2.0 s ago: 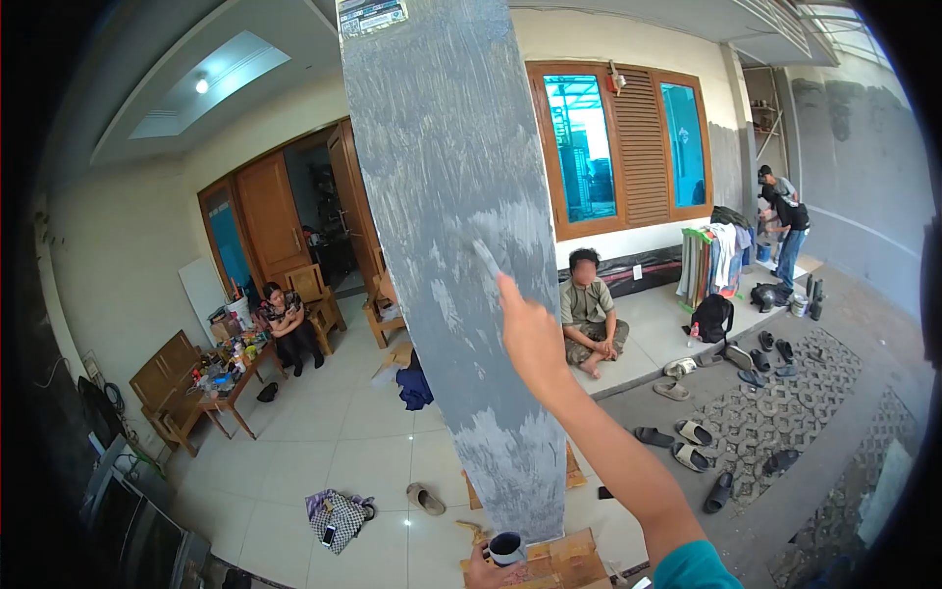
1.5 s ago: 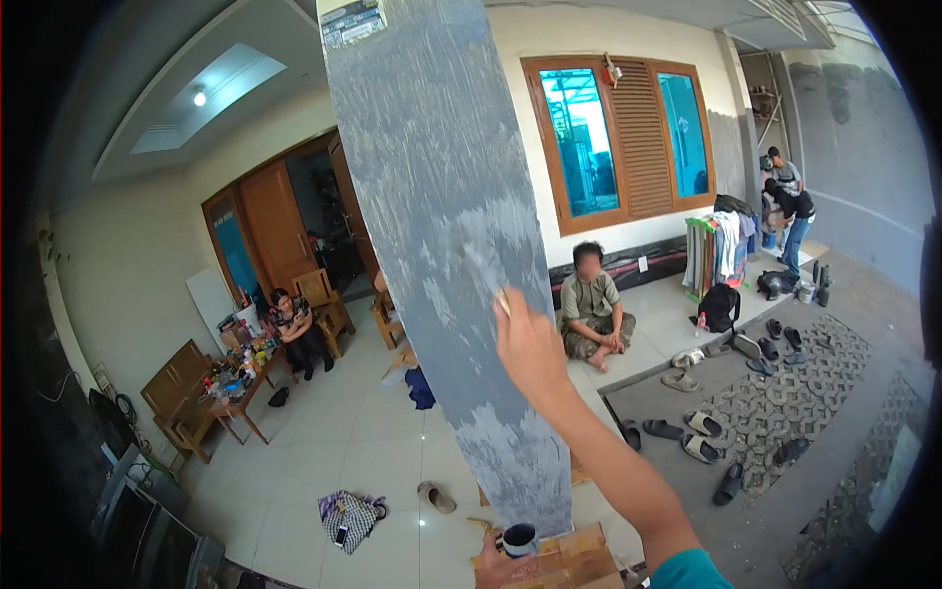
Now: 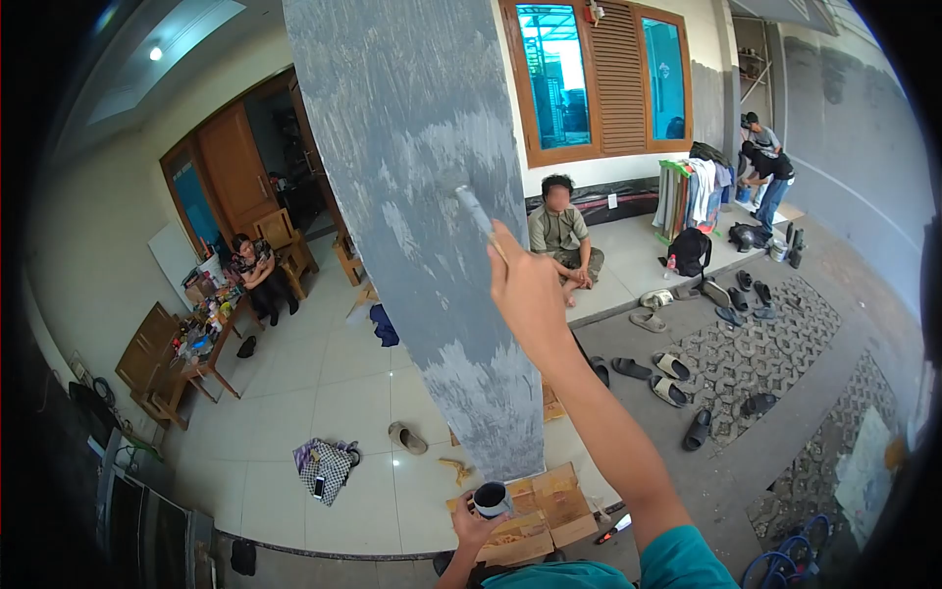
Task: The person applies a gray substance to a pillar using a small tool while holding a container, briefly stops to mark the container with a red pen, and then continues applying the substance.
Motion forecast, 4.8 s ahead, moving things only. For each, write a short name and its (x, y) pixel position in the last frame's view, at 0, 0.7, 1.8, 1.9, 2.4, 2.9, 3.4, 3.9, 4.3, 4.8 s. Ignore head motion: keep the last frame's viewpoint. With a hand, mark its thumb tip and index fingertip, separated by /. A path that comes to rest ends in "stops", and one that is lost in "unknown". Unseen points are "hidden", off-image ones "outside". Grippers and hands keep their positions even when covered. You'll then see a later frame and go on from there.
paintbrush with red-tipped handle: (478, 216) (493, 256) (517, 187) (524, 177) (513, 195) (513, 195) (515, 275) (623, 532) (583, 483) (565, 495)
small gray paint cup: (490, 501) (491, 494) (499, 479) (500, 482) (494, 491) (497, 489) (494, 493) (493, 516) (525, 495) (491, 509)
left hand: (508, 514)/(475, 494) (507, 509)/(473, 490) (515, 495)/(482, 472) (516, 495)/(484, 472) (511, 504)/(479, 483) (512, 502)/(479, 481) (510, 508)/(479, 485) (508, 526)/(479, 507) (539, 508)/(511, 482) (510, 526)/(478, 504)
right hand: (493, 252)/(499, 232) (511, 284)/(512, 263) (535, 217)/(543, 211) (540, 198)/(543, 178) (537, 224)/(534, 201) (525, 217)/(537, 213) (526, 299)/(530, 294) (622, 539)/(623, 541) (588, 494)/(591, 490) (570, 505)/(571, 501)

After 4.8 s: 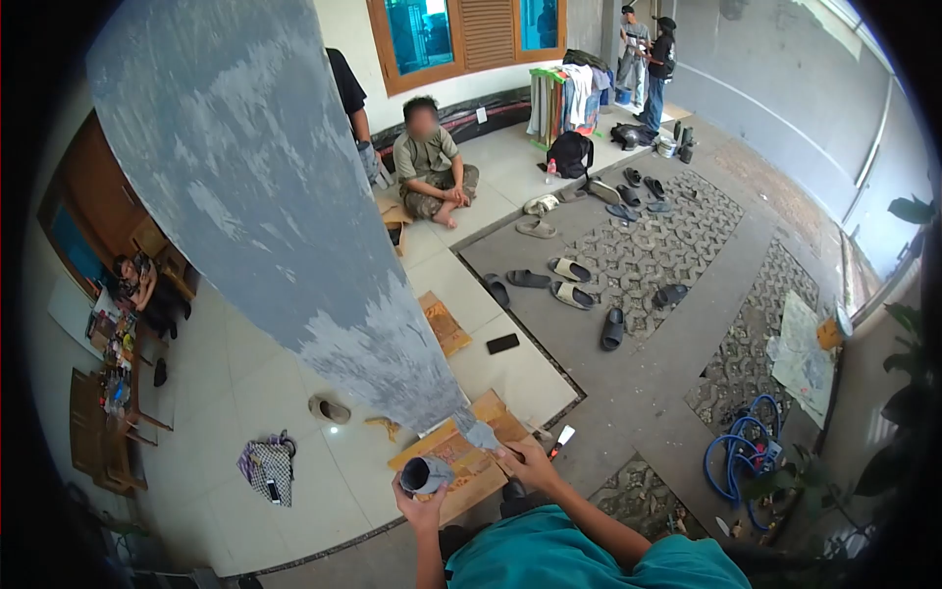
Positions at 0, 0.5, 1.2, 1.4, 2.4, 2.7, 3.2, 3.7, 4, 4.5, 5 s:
paintbrush with red-tipped handle: (492, 443) (474, 460) (455, 510) (475, 526) (532, 447) (531, 426) (459, 425) (496, 382) (508, 374) (496, 379) (442, 393)
small gray paint cup: (424, 476) (402, 492) (403, 543) (423, 550) (432, 473) (433, 446) (408, 425) (428, 388) (447, 383) (435, 388) (402, 397)
left hand: (449, 488)/(409, 474) (422, 499)/(383, 488) (421, 548)/(388, 535) (437, 558)/(408, 543) (434, 497)/(412, 458) (428, 472)/(419, 429) (396, 454)/(404, 403) (409, 427)/(428, 363) (425, 425)/(444, 358) (418, 424)/(434, 361) (402, 427)/(394, 378)
right hand: (501, 454)/(500, 447) (480, 470)/(482, 465) (461, 522)/(467, 518) (479, 542)/(484, 537) (556, 448)/(560, 437) (549, 428)/(557, 413) (472, 424)/(480, 411) (496, 389)/(504, 370) (506, 385)/(512, 365) (497, 385)/(502, 366) (443, 399)/(445, 382)

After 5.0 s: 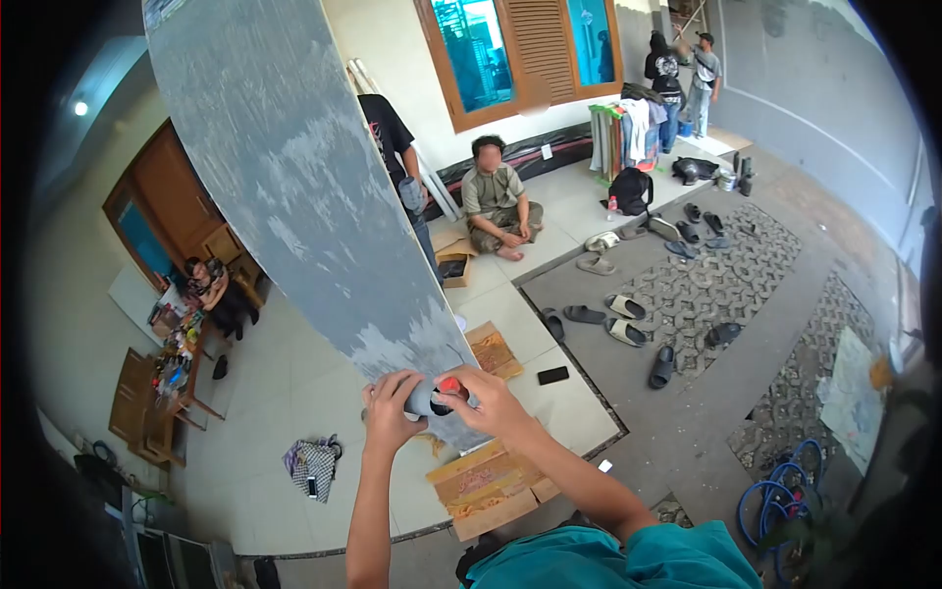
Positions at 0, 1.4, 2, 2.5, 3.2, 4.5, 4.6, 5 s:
paintbrush with red-tipped handle: (445, 389) (462, 443) (438, 430) (455, 374) (455, 370) (454, 360) (451, 356) (438, 343)
small gray paint cup: (425, 398) (415, 433) (407, 419) (394, 434) (408, 456) stops
left hand: (423, 423)/(420, 380) (422, 447)/(404, 420) (424, 431)/(397, 413) (408, 447)/(385, 425) (422, 470)/(398, 450) stops
right hand: (445, 394)/(448, 381) (488, 436)/(491, 442) (446, 429)/(445, 447) (451, 388)/(458, 388) (449, 378)/(459, 379) (450, 368)/(460, 371) (448, 368)/(459, 371) (438, 360)/(448, 361)

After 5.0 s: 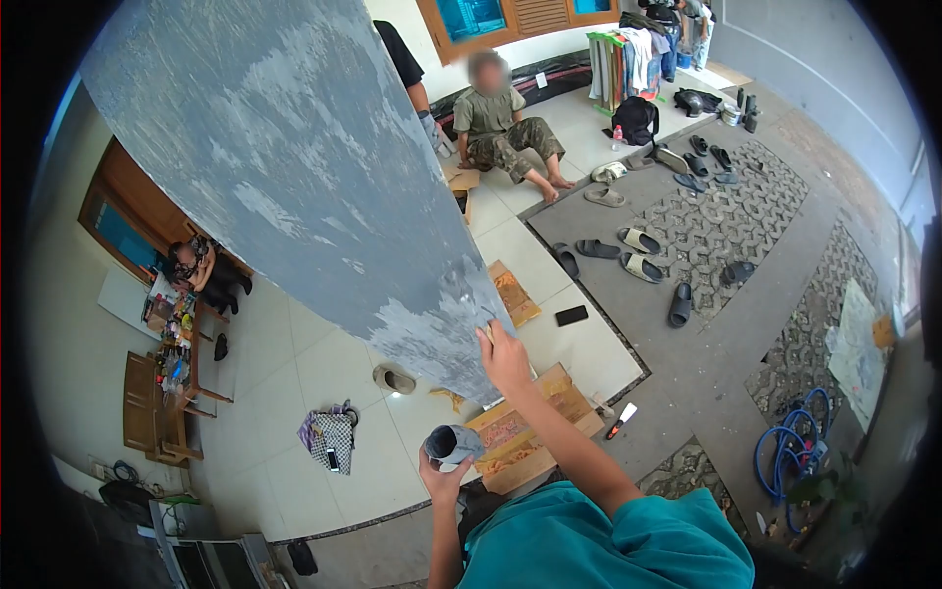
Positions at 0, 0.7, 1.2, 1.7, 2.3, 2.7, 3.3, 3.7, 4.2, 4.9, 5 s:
paintbrush with red-tipped handle: (475, 312) (507, 326) (500, 329) (510, 329) (503, 310) (501, 308) (496, 309) (485, 285) (466, 310) (416, 336) (427, 344)
small gray paint cup: (450, 445) (458, 449) (451, 436) (453, 441) (462, 446) (460, 449) (458, 450) (461, 453) (459, 456) (448, 466) (445, 465)
left hand: (472, 457)/(438, 438) (477, 460)/(443, 440) (471, 450)/(438, 428) (473, 453)/(440, 433) (482, 457)/(447, 438) (479, 461)/(445, 443) (477, 461)/(443, 443) (481, 465)/(447, 447) (480, 465)/(446, 448) (468, 476)/(434, 460) (465, 475)/(431, 460)
right hand: (478, 333)/(489, 332) (505, 340)/(517, 339) (504, 344)/(516, 342) (509, 342)/(520, 336) (503, 326)/(514, 327) (500, 322)/(511, 321) (502, 316)/(499, 317) (499, 308)/(493, 310) (470, 330)/(475, 316) (418, 361)/(428, 355) (433, 365)/(444, 361)

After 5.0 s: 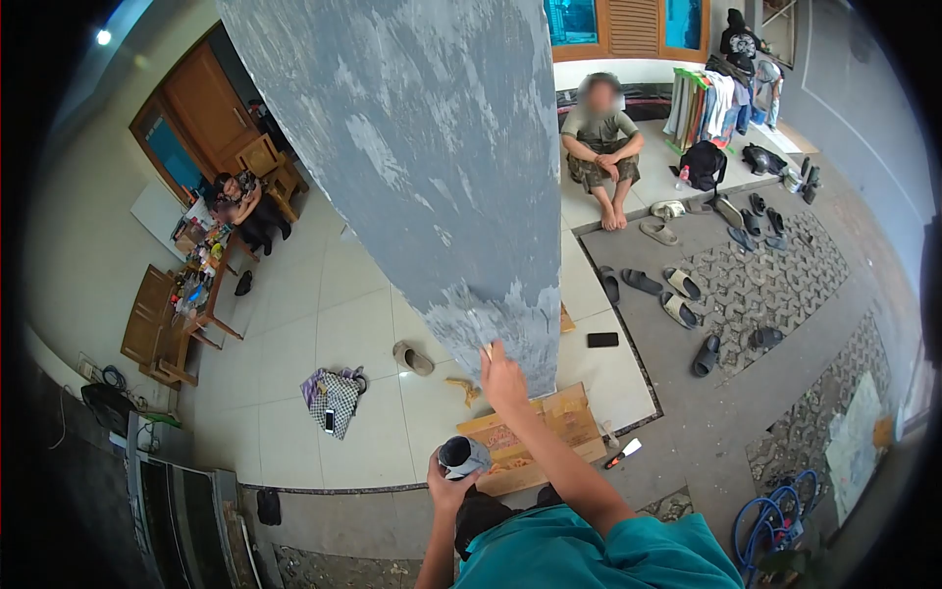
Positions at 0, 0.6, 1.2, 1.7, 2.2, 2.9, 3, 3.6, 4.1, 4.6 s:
paintbrush with red-tipped handle: (481, 333) (478, 334) (472, 356) (471, 356) (478, 363) (483, 325) (489, 336) (497, 354) (503, 365) (516, 356)
right hand: (482, 355)/(493, 354) (484, 355)/(485, 344) (477, 377)/(482, 364) (478, 375)/(481, 364) (486, 380)/(490, 375) (486, 345)/(496, 350) (490, 356)/(501, 360) (497, 373)/(510, 375) (505, 383)/(516, 383) (515, 374)/(525, 375)

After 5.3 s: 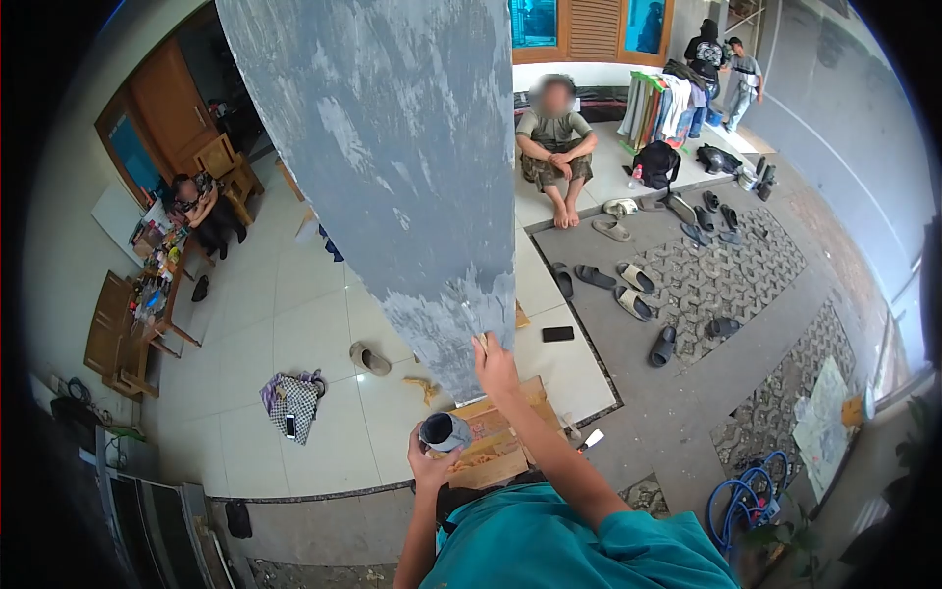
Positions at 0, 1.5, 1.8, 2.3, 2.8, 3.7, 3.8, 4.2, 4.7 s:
paintbrush with red-tipped handle: (475, 324) (423, 335) (424, 354) (431, 345) (445, 334) (466, 345) (465, 352) (456, 345) (440, 335)
small gray paint cup: (445, 433) (426, 450) (428, 450) (414, 450) (421, 446) (432, 443) (428, 442) (428, 446) (413, 447)
left hand: (461, 448)/(429, 423) (445, 462)/(412, 442) (445, 461)/(411, 441) (433, 462)/(401, 442) (438, 458)/(407, 436) (450, 457)/(415, 436) (445, 453)/(412, 432) (447, 460)/(414, 436) (433, 459)/(398, 436)
right hand: (473, 341)/(483, 341) (424, 353)/(437, 354) (429, 371)/(441, 369) (431, 359)/(443, 355) (442, 352)/(453, 352) (466, 361)/(476, 362) (464, 366)/(474, 367) (452, 358)/(462, 360) (438, 350)/(450, 353)

